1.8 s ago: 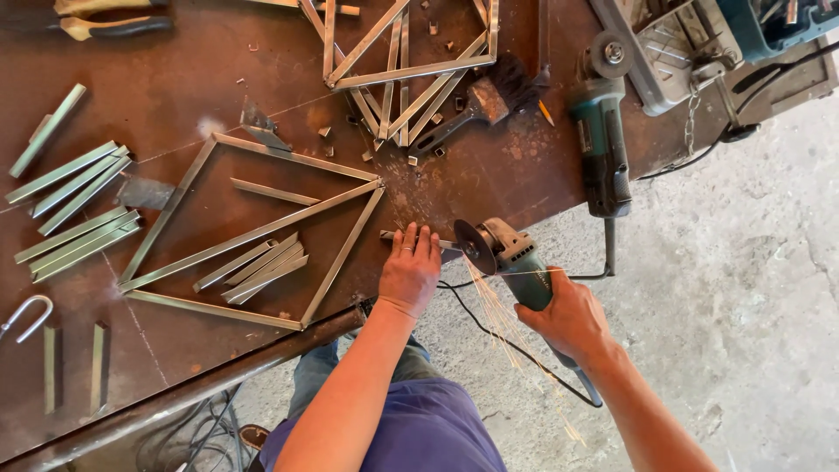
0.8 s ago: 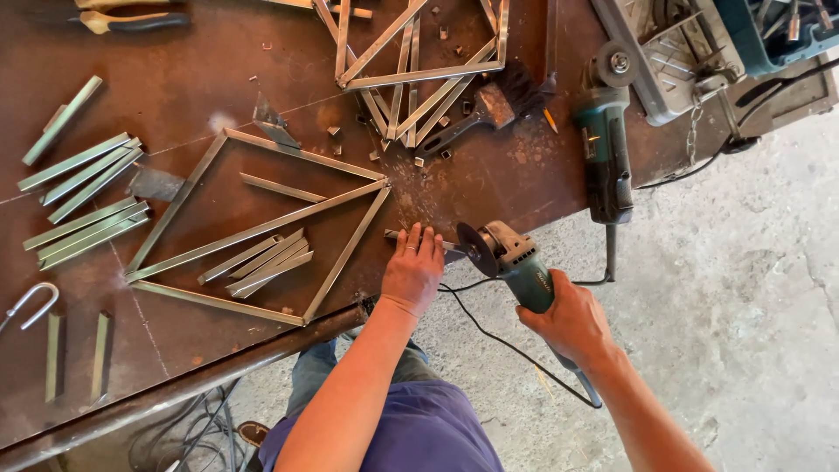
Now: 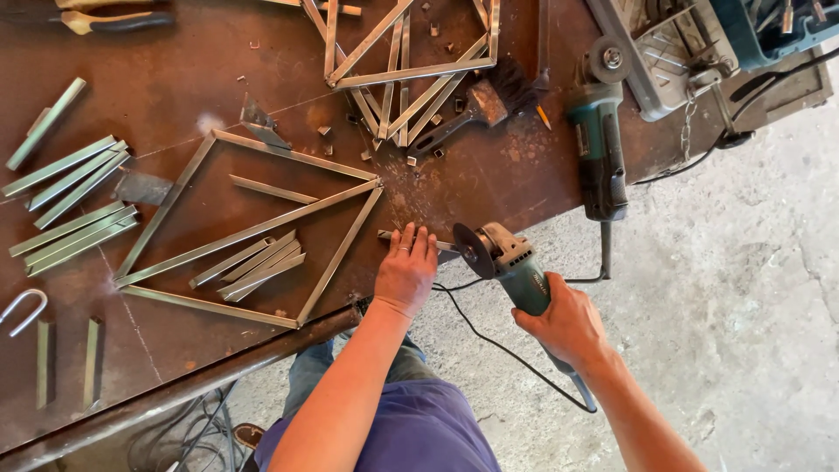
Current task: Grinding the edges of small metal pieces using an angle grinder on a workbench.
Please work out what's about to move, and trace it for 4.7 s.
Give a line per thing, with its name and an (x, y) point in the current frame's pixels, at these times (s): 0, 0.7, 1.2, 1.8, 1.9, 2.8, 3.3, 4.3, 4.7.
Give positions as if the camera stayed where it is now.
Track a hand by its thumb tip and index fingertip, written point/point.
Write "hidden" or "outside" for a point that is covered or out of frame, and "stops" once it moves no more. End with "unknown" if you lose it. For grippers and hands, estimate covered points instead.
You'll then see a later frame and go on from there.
green angle grinder with brown disc: (524, 283) (524, 282) (525, 284) (523, 274) (524, 273) (525, 275) (525, 278) (534, 299) (528, 296)
right hand: (513, 314)/(539, 287) (511, 312)/(540, 290) (511, 312)/(544, 294) (510, 303)/(543, 283) (512, 303)/(543, 283) (512, 306)/(547, 285) (513, 307)/(547, 288) (521, 329)/(552, 312) (514, 328)/(546, 311)

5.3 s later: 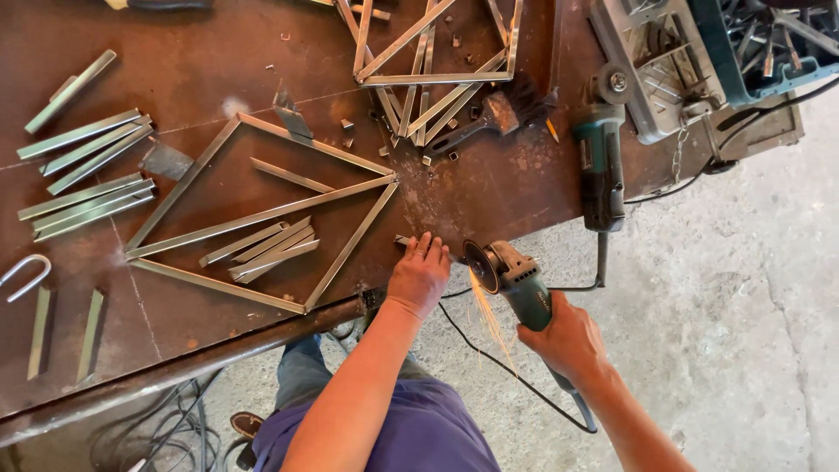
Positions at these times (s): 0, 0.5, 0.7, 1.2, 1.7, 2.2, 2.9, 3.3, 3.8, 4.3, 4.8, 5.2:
right hand: (513, 327)/(545, 317) (525, 339)/(545, 319) (525, 340)/(546, 323) (528, 345)/(548, 324) (529, 346)/(548, 329) (527, 341)/(548, 323) (527, 344)/(547, 326) (525, 338)/(545, 320) (525, 343)/(546, 326) stops

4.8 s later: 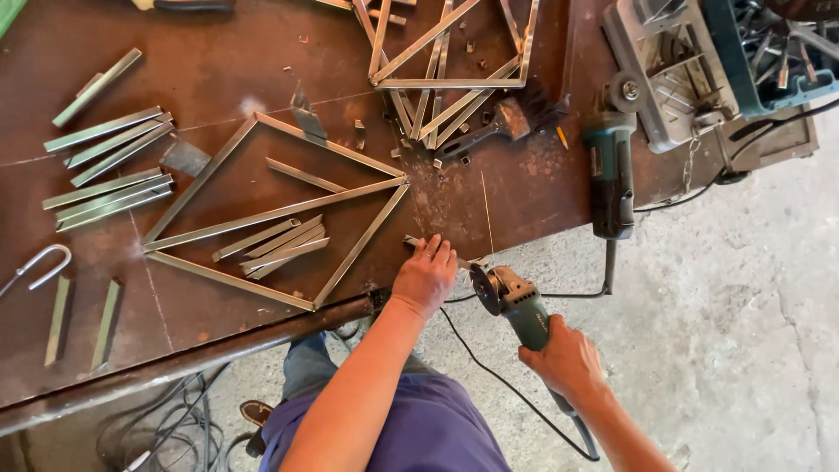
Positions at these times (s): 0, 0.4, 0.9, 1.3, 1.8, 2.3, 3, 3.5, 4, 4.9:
green angle grinder with brown disc: (528, 320) (528, 317) (542, 336) (547, 338) (548, 346) (562, 350) (522, 276) (520, 266) stops
short square metal tube: (439, 253) (438, 251) (441, 255) (482, 272) (473, 274) (437, 240) (447, 243) stops
left hand: (448, 261)/(450, 248) (448, 262)/(449, 248) (448, 263)/(451, 255) (471, 283)/(481, 266) (461, 282)/(474, 264) (437, 244)/(428, 235) (447, 257)/(441, 253) (448, 257)/(443, 254) (446, 259)/(443, 259) (448, 259)/(443, 261)
right hand: (528, 350)/(548, 332) (528, 351)/(548, 333) (533, 365)/(550, 353) (534, 369)/(552, 356) (536, 377)/(554, 360) (548, 376)/(563, 366) (510, 302)/(536, 291) (509, 295)/(535, 279) (506, 293)/(530, 275) (506, 294)/(530, 272)

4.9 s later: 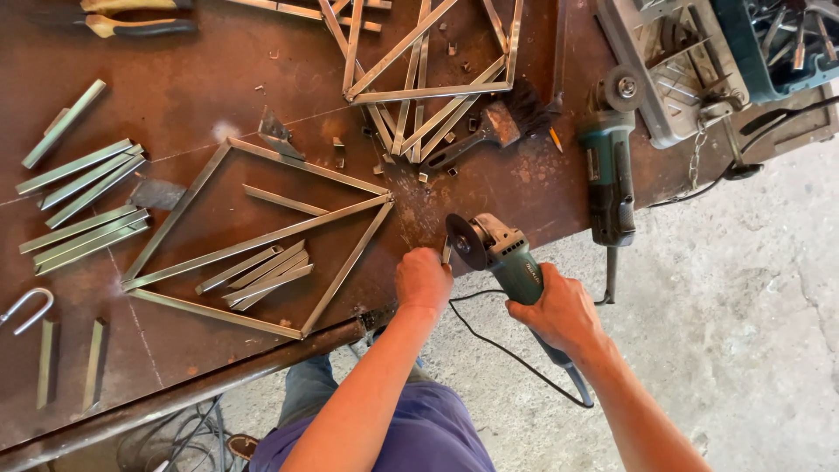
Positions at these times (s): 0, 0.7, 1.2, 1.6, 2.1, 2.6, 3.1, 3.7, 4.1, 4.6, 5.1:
green angle grinder with brown disc: (518, 273) (518, 270) (518, 273) (518, 273) (516, 271) (516, 269) (518, 271) (517, 272) (513, 264) (552, 281) (541, 298)
left hand: (446, 268)/(442, 269) (445, 269)/(442, 270) (446, 269)/(441, 271) (446, 268)/(443, 270) (447, 269)/(443, 270) (448, 266)/(445, 268) (447, 265)/(443, 267) (443, 265)/(442, 267) (449, 270)/(447, 270) (455, 273)/(445, 274) (440, 276)/(424, 268)
right hand: (507, 305)/(532, 279) (507, 303)/(534, 281) (507, 303)/(533, 282) (507, 302)/(534, 282) (504, 303)/(537, 288) (502, 300)/(538, 287) (502, 304)/(539, 290) (504, 301)/(540, 291) (496, 287)/(532, 277) (520, 312)/(559, 306) (520, 325)/(550, 314)

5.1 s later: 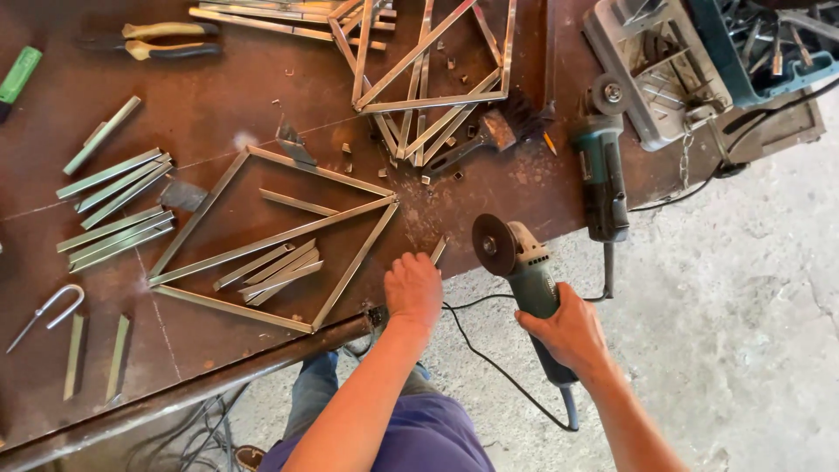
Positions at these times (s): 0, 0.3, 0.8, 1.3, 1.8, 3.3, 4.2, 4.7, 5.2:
green angle grinder with brown disc: (535, 290) (533, 295) (525, 320) (516, 307) (505, 296) (509, 302) (502, 302) stops
short square metal tube: (434, 257) (435, 272) (438, 299) (438, 299) (438, 299) (437, 283) stops
left hand: (439, 275)/(424, 268) (430, 292)/(422, 290) (440, 295)/(441, 301) (443, 288)/(438, 286) (441, 290)/(438, 294) (437, 290)/(439, 299) (435, 291)/(436, 302) stops
right hand: (515, 315)/(545, 307) (511, 321)/(542, 312) (503, 344)/(536, 331) (505, 337)/(534, 316) (499, 329)/(524, 306) (500, 334)/(528, 311) (493, 332)/(524, 313) stops

